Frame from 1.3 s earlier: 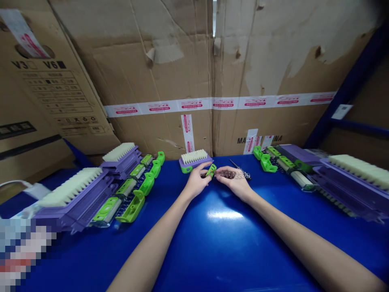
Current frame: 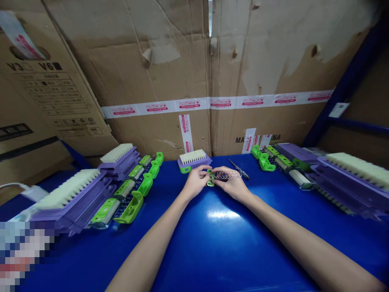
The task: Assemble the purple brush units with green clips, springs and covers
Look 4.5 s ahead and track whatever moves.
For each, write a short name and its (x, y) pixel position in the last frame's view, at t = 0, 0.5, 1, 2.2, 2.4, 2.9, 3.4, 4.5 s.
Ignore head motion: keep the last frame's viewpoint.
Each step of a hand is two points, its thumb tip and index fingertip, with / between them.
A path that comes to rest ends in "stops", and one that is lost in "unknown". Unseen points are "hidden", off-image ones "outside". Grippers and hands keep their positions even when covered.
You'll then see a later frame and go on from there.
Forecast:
metal coil spring: (227, 175) (226, 177) (224, 177) (225, 187) (223, 182) (223, 172) (228, 167) (229, 165)
left hand: (212, 176)/(213, 169) (211, 179)/(215, 169) (212, 178)/(215, 169) (217, 182)/(218, 170) (215, 180)/(216, 169) (213, 179)/(215, 167) (218, 185)/(212, 164) (217, 180)/(213, 168)
right hand: (213, 180)/(212, 173) (213, 178)/(211, 173) (213, 179)/(210, 172) (211, 178)/(215, 177) (212, 178)/(215, 177) (215, 177)/(215, 176) (216, 174)/(216, 160) (214, 175)/(215, 161)

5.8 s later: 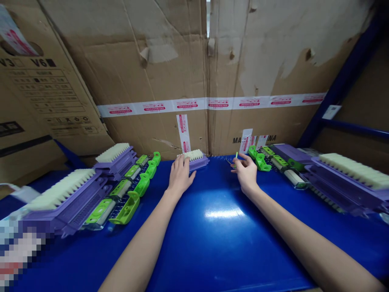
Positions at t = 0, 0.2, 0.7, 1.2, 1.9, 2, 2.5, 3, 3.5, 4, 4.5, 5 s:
purple brush with white bristles: (194, 160) (194, 164) (195, 167) (197, 166) (199, 166) (201, 167) (205, 167) (205, 168) stops
green clip plate: (236, 157) (238, 157) (238, 157) (233, 157) (219, 160) (217, 161) (217, 163) (212, 166) (207, 168) stops
metal coil spring: (221, 158) (222, 159) (222, 164) (221, 163) (212, 164) hidden hidden hidden hidden hidden hidden hidden
left hand: (194, 170)/(190, 158) (196, 170)/(189, 162) (203, 175)/(188, 160) (203, 176)/(191, 156) (204, 174)/(191, 158) (208, 175)/(195, 159) (208, 173)/(200, 158) (211, 177)/(202, 154) (209, 177)/(199, 157) stops
right hand: (234, 158)/(238, 154) (236, 157)/(239, 154) (237, 158)/(238, 155) (232, 159)/(233, 155) (219, 166)/(222, 153) (218, 167)/(220, 153) (217, 168)/(218, 154) (217, 172)/(213, 159) (214, 175)/(206, 167) (214, 175)/(205, 170) (213, 174)/(206, 171) (210, 177)/(206, 169)

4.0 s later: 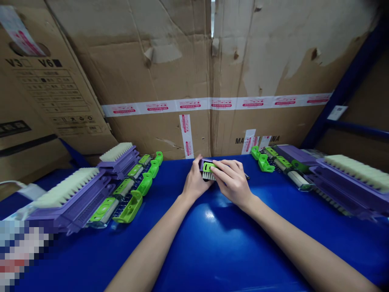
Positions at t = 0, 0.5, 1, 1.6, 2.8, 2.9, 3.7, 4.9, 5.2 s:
purple brush with white bristles: (205, 170) (205, 170) (206, 169) (205, 169) (190, 161) (190, 161) (191, 161) (193, 162) (194, 162)
green clip plate: (208, 167) (208, 166) (209, 166) (207, 164) (190, 157) (190, 157) (191, 157) (195, 157) (195, 158)
white soap block with green end: (298, 178) (298, 178) (298, 178) (298, 178) hidden hidden hidden (219, 178) (224, 172)
clear plastic cover: (305, 187) (305, 187) (305, 187) (305, 187) hidden hidden hidden (216, 178) (222, 167)
left hand: (212, 178)/(201, 156) (212, 178)/(201, 156) (210, 178)/(200, 157) (209, 176)/(197, 157) (198, 166)/(181, 154) (198, 166)/(181, 154) (198, 166)/(181, 154) (199, 167)/(184, 152) (199, 168)/(185, 152)

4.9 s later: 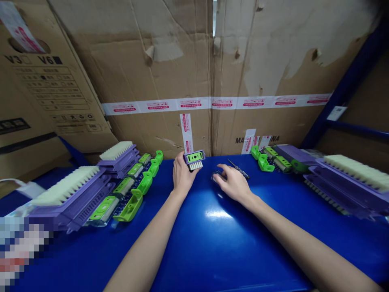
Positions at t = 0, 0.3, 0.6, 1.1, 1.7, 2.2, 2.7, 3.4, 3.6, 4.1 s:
purple brush with white bristles: (194, 161) (194, 161) (195, 160) (197, 161) (198, 163) (194, 165) (194, 165) (198, 168) stops
green clip plate: (195, 157) (195, 157) (197, 156) (199, 158) (211, 163) hidden hidden hidden hidden hidden
white soap block with green end: (220, 177) (225, 171) (231, 174) (227, 171) hidden hidden hidden (222, 167) (220, 170) (219, 169)
clear plastic cover: (216, 177) (223, 166) (226, 169) (222, 171) (222, 171) hidden hidden hidden hidden hidden
left hand: (199, 167)/(185, 151) (199, 167)/(185, 151) (200, 167)/(186, 151) (200, 168)/(189, 153) (208, 178)/(199, 157) (206, 174)/(192, 156) (203, 175)/(202, 154) (204, 175)/(204, 156) (206, 177)/(206, 157) (207, 177)/(205, 157)
right hand: (215, 175)/(217, 167) (227, 163)/(223, 165) (228, 161)/(225, 165) (220, 173)/(223, 163) (220, 168)/(223, 164) (214, 178)/(218, 177) (222, 178)/(216, 168) (223, 164)/(226, 156) (219, 167)/(222, 157) (217, 170)/(224, 153)

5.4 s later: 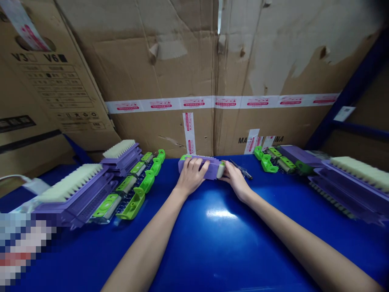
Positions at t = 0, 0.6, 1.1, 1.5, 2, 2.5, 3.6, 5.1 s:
white soap block with green end: (220, 170) (220, 170) (220, 171) (220, 171) (220, 171) (215, 163) (213, 162) (221, 173)
left hand: (206, 173)/(208, 162) (206, 173)/(208, 162) (206, 173)/(208, 162) (205, 172)/(208, 162) (207, 172)/(209, 162) (202, 169)/(202, 157) (202, 169)/(200, 155) (209, 177)/(211, 163)
right hand: (225, 161)/(218, 160) (223, 163)/(216, 164) (223, 163)/(217, 163) (222, 163)/(216, 164) (223, 162)/(215, 168) (223, 161)/(224, 155) (224, 181)/(222, 162) (220, 175)/(226, 154)

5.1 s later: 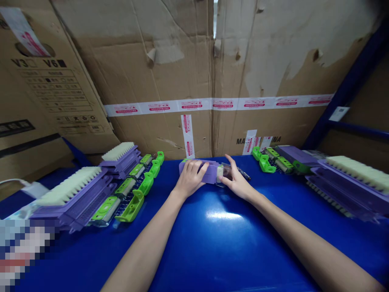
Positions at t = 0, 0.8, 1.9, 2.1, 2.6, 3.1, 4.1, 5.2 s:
purple brush with white bristles: (200, 170) (203, 172) (207, 169) (207, 170) (206, 170) (210, 171) (206, 167) (288, 138)
left hand: (208, 178)/(209, 164) (211, 182)/(211, 166) (213, 184)/(207, 160) (211, 181)/(203, 157) (211, 179)/(200, 158) (196, 168)/(196, 163) (198, 171)/(200, 168) (198, 172)/(196, 177)
right hand: (218, 175)/(224, 155) (217, 178)/(222, 155) (217, 176)/(220, 157) (222, 176)/(216, 159) (219, 176)/(219, 160) (217, 174)/(219, 158) (207, 176)/(204, 159) (281, 138)/(287, 123)

